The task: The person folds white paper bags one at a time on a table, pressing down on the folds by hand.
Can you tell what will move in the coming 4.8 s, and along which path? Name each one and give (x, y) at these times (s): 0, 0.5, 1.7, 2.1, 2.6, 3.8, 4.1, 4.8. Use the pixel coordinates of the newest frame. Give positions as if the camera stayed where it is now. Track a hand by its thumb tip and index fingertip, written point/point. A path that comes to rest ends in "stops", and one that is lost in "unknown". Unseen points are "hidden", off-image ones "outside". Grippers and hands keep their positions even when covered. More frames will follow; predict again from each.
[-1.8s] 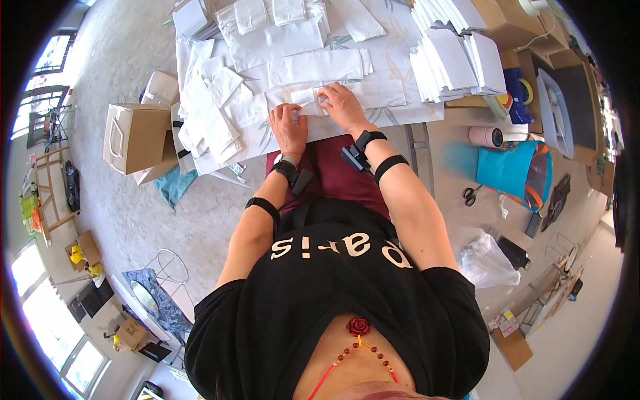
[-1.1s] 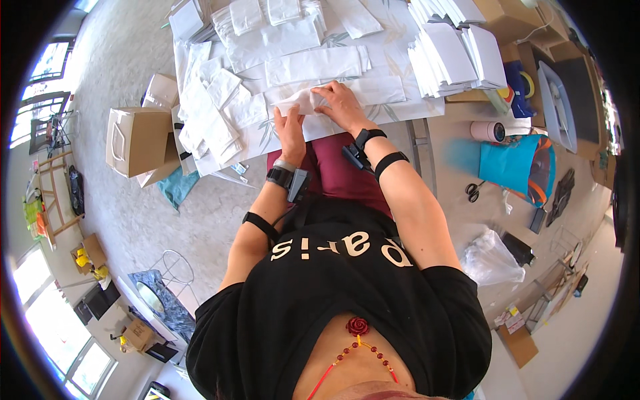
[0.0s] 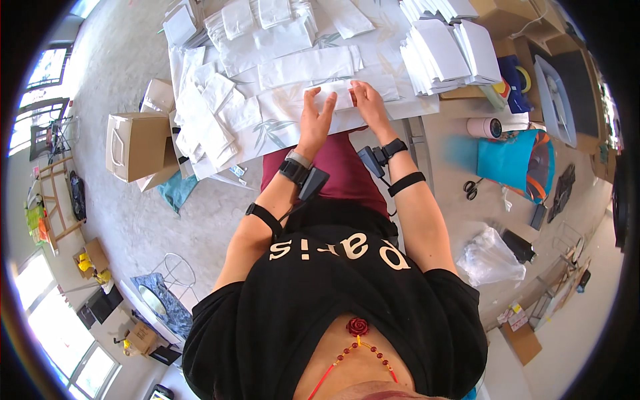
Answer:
long white paper bag strip: (335, 95) (330, 97) (327, 98) (360, 91) stops
long white paper bag strip: (308, 66) (308, 66) (308, 66) (308, 66) (304, 65) (287, 57) (244, 66) (240, 108)
left hand: (334, 97)/(318, 91) (277, 97)/(282, 91) (324, 116)/(316, 92) (333, 76)/(330, 72) (329, 69)/(326, 67) (273, 57)/(277, 54) (238, 81)/(241, 76) (244, 117)/(242, 110)
right hand: (350, 87)/(350, 83) (350, 92)/(354, 81) (335, 102)/(334, 97) (334, 104)/(334, 97) (333, 103)/(333, 97) (335, 103)/(333, 96) (293, 88)/(291, 78) (254, 115)/(251, 106)

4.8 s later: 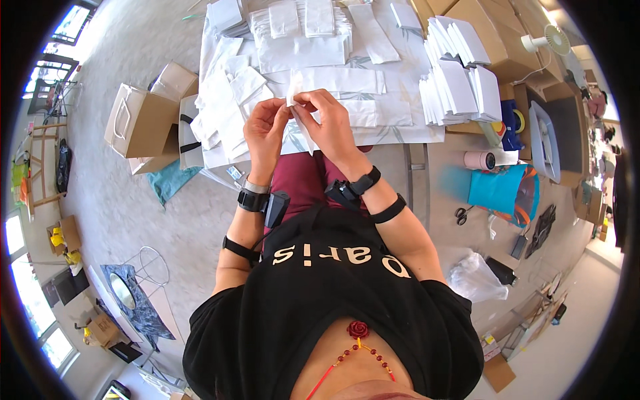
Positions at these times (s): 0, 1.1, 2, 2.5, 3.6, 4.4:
long white paper bag strip: (295, 95) (301, 102) (298, 116) (306, 116) (314, 109) (316, 108)
left hand: (285, 109)/(284, 101) (285, 106)/(286, 100) (219, 113)/(224, 106) (256, 128)/(240, 129) (295, 129)/(298, 118) (295, 131)/(296, 123)
right hand: (298, 109)/(298, 99) (313, 100)/(313, 94) (367, 118)/(368, 117) (369, 123)/(370, 123) stops

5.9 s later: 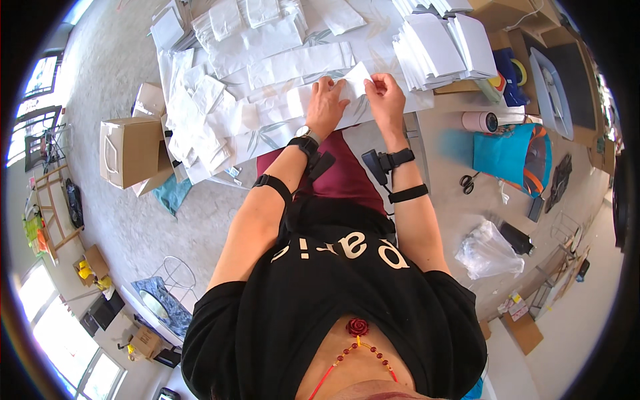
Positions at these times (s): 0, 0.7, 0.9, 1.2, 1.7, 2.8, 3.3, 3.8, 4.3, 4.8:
long white paper bag strip: (352, 83) (328, 84) (327, 91) (328, 92) (326, 95) (322, 96) (284, 104) stops
long white paper bag strip: (268, 111) (268, 111) (268, 111) (268, 111) (268, 111) (268, 111) (268, 111) (241, 112) (239, 111) (264, 81)
left hand: (346, 103)/(345, 81) (312, 86)/(314, 93) (308, 92)/(306, 97) (308, 96)/(302, 100) (308, 98)/(302, 101) (286, 105)/(276, 104) (213, 131)/(197, 133) (202, 136)/(189, 144) (196, 135)/(193, 137) (260, 102)/(248, 96)
right hand: (366, 82)/(371, 79) (316, 105)/(321, 93) (344, 98)/(347, 91) (353, 88)/(352, 81) (344, 87)/(342, 81) (348, 101)/(342, 80) (322, 102)/(316, 87) (319, 107)/(311, 91) (318, 105)/(310, 89) (246, 90)/(253, 93)

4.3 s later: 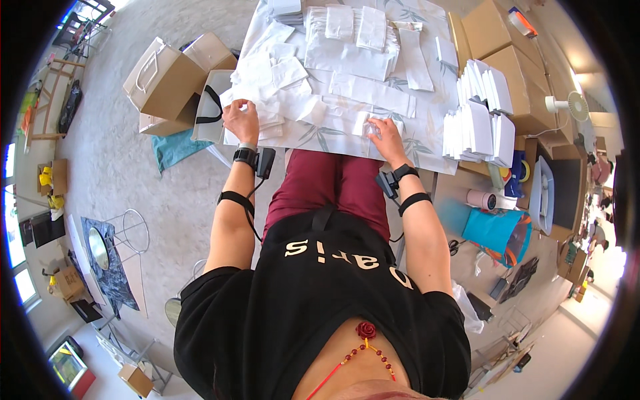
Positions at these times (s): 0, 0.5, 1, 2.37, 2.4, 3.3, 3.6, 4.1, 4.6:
long white paper bag strip: (294, 106) (337, 92) (358, 106) (367, 129) (367, 129) (347, 122) (346, 122) (353, 120) (370, 130)
left hand: (251, 103)/(247, 103) (346, 105)/(341, 95) (337, 126)/(321, 106) (343, 130)/(348, 122) (342, 130)/(347, 122) (342, 116)/(338, 115) (354, 118)/(351, 117) (366, 122)/(360, 120) (366, 113)/(364, 116)
right hand: (369, 135)/(369, 119) (340, 90)/(338, 96) (408, 103)/(405, 106) (428, 149)/(436, 142) (426, 147)/(434, 139) (358, 132)/(362, 115) (357, 133)/(360, 116) (363, 132)/(367, 114) (391, 130)/(398, 123)

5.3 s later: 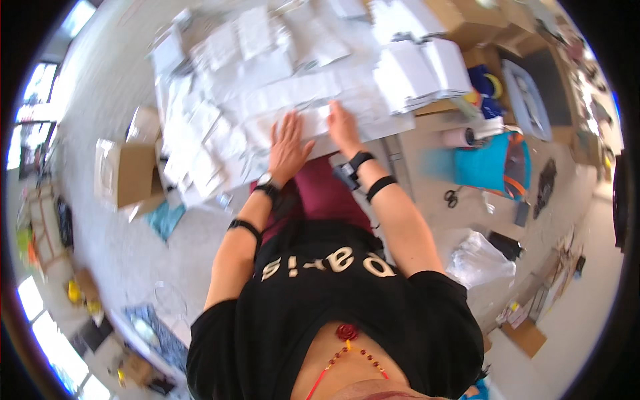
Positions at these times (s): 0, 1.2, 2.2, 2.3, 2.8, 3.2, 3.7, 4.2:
long white paper bag strip: (315, 120) (319, 132) (351, 113) stops
long white paper bag strip: (290, 94) (290, 94) (290, 94) (290, 94) (285, 93) (283, 94) (287, 89) (280, 75)
left hand: (312, 142)/(299, 116) (304, 149)/(300, 119) (315, 95)/(312, 94) (313, 93)/(310, 94) (316, 94)/(312, 92) (314, 92)/(309, 92) (305, 93)/(304, 90) (278, 84)/(280, 81)
right hand: (330, 115)/(329, 103) (302, 149)/(315, 115) (312, 150)/(317, 116) (311, 151)/(317, 116) (310, 150)/(317, 116) (308, 150)/(317, 116) stops

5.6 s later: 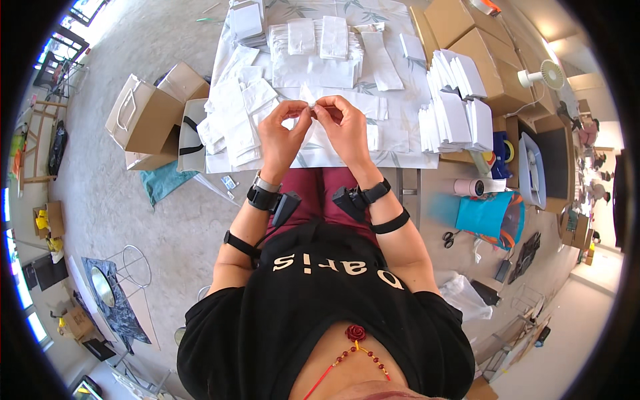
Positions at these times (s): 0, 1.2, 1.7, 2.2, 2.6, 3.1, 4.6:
long white paper bag strip: (308, 100) (307, 123) (304, 131) (307, 134) (312, 132) (313, 131) (319, 130)
left hand: (306, 110)/(305, 106) (231, 118)/(236, 108) (225, 116)/(227, 111) (298, 146)/(293, 126) (300, 138)/(301, 125) (294, 126)/(295, 122) (359, 146)/(364, 130)
right hand: (317, 108)/(316, 105) (372, 143)/(372, 142) (367, 145)/(366, 147) (368, 145)/(367, 147) (371, 146)/(371, 148) (371, 146)/(372, 148) (399, 143)/(409, 142)

